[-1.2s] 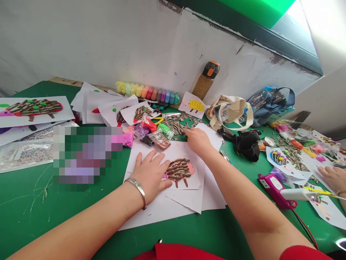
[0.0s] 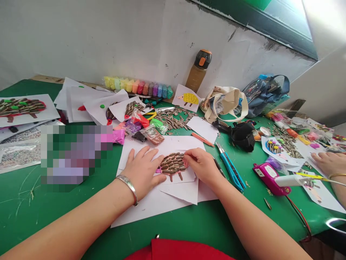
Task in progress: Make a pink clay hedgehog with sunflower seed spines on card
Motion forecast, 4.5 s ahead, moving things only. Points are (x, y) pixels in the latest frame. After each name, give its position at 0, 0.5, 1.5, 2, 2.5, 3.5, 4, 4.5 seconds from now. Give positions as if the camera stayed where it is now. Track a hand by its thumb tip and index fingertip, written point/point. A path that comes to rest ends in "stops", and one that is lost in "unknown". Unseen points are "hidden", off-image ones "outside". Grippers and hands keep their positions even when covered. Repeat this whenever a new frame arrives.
striped sunflower seed: hidden hidden hidden hidden (182, 127) (186, 159) stops
right hand: (188, 157)/(185, 164) (188, 157)/(186, 157) (186, 156)/(182, 160) (171, 131)/(169, 134) (184, 130)/(180, 133) (192, 159)/(188, 162) (191, 160)/(188, 162) (190, 160)/(187, 158)

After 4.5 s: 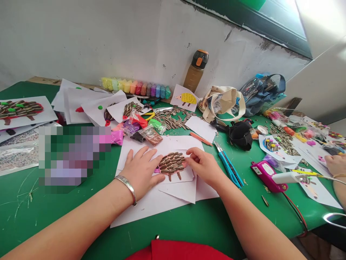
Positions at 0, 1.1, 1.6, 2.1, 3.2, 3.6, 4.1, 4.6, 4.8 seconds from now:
striped sunflower seed: hidden hidden (172, 123) (190, 136) (185, 162) (184, 162) (185, 163) (186, 162) hidden
right hand: (189, 159)/(186, 158) (188, 140)/(183, 145) (176, 127)/(171, 128) (193, 137)/(188, 138) (191, 162)/(185, 164) (190, 162)/(182, 164) (189, 162)/(188, 166) (190, 160)/(189, 164) (194, 159)/(190, 161)

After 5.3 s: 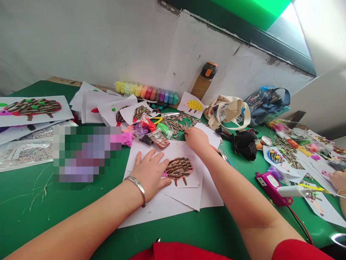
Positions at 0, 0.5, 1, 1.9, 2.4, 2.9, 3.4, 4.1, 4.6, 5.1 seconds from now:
striped sunflower seed: hidden (185, 127) (195, 165) (193, 167) (194, 169) (192, 169) hidden hidden hidden hidden
left hand: (168, 178)/(169, 162) (168, 178)/(169, 162) (169, 178)/(169, 161) (169, 178)/(169, 161) (169, 177)/(169, 161) (168, 177)/(170, 161) (169, 178)/(169, 161) (169, 179)/(169, 161) (167, 180)/(167, 162) (164, 173)/(163, 158)
right hand: (189, 136)/(185, 139) (189, 134)/(185, 133) (198, 166)/(195, 165) (196, 168)/(194, 172) (197, 169)/(196, 169) (195, 170)/(196, 175) (199, 163)/(191, 158) (174, 186)/(173, 161) (170, 194)/(171, 162) (200, 159)/(197, 146)

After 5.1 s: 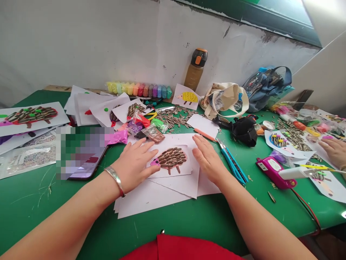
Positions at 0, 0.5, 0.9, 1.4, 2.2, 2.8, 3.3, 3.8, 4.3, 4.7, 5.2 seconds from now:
small bag of green clay: (159, 126) (159, 126) (159, 126) (154, 122) (154, 152) (156, 158) (155, 160) stops
left hand: (158, 166)/(158, 153) (148, 149)/(149, 145) (139, 143)/(142, 147) (143, 144)/(145, 150) (159, 154)/(158, 148) (160, 157)/(161, 152) (165, 163)/(165, 155) (166, 161)/(164, 162) stops
right hand: (193, 150)/(191, 138) (192, 153)/(184, 146) (187, 141)/(179, 139) (164, 126)/(158, 127) (167, 153)/(169, 148) (165, 158)/(160, 156) (166, 159)/(164, 161) (168, 161)/(164, 163) (168, 156)/(165, 161) (165, 154)/(164, 162) (168, 161)/(163, 162)

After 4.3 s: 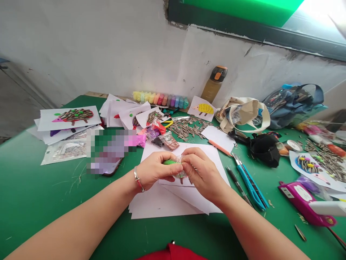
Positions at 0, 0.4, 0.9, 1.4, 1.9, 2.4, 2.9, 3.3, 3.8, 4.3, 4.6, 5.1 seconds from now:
small bag of green clay: (174, 166) (174, 167) (173, 168) (173, 167) (173, 168) (172, 168) (172, 169) (167, 158) (162, 154) (162, 153) (160, 153) (157, 151)
small green clay ball: hidden hidden hidden hidden (186, 168) (181, 164) (182, 160) (197, 148) (196, 149) (198, 147) (187, 150) (168, 154)
left hand: (185, 167)/(181, 167) (186, 166)/(180, 166) (185, 166)/(179, 167) (185, 167)/(184, 161) (186, 171)/(184, 165) (183, 160)/(182, 157) (182, 162)/(180, 160) (177, 151)/(175, 149) (172, 145)/(169, 144) (171, 145)/(168, 144) (169, 143)/(166, 143) (165, 140)/(163, 141)
right hand: (186, 164)/(182, 168) (183, 162)/(181, 168) (185, 168)/(181, 169) (187, 164)/(183, 169) (186, 170)/(182, 170) (186, 166)/(179, 164) (184, 163)/(183, 165) (199, 146)/(196, 150) (196, 148)/(194, 152) (199, 146)/(197, 150) (188, 152)/(185, 148) (172, 155)/(171, 162)

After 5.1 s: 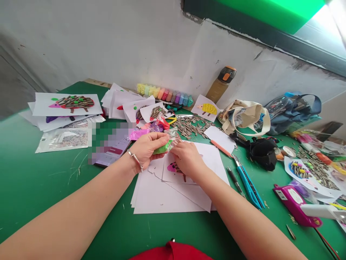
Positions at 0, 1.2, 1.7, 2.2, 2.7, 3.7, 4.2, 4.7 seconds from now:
small bag of green clay: (164, 146) (164, 147) (165, 147) (175, 158) (176, 161) (170, 153) stops
small green clay ball: (171, 150) (173, 154) (173, 153) hidden hidden (178, 152) stops
left hand: (174, 136)/(169, 137) (175, 138)/(170, 138) (175, 138)/(170, 138) (186, 145)/(183, 150) (188, 147)/(184, 151) (181, 146)/(177, 142) (179, 142)/(175, 139) (180, 142)/(175, 140)
right hand: (176, 152)/(174, 158) (182, 159)/(174, 162) (184, 159)/(176, 161) (190, 158)/(184, 156) (183, 164)/(177, 156) (205, 146)/(203, 150) (205, 145)/(200, 141) (202, 149)/(196, 146)

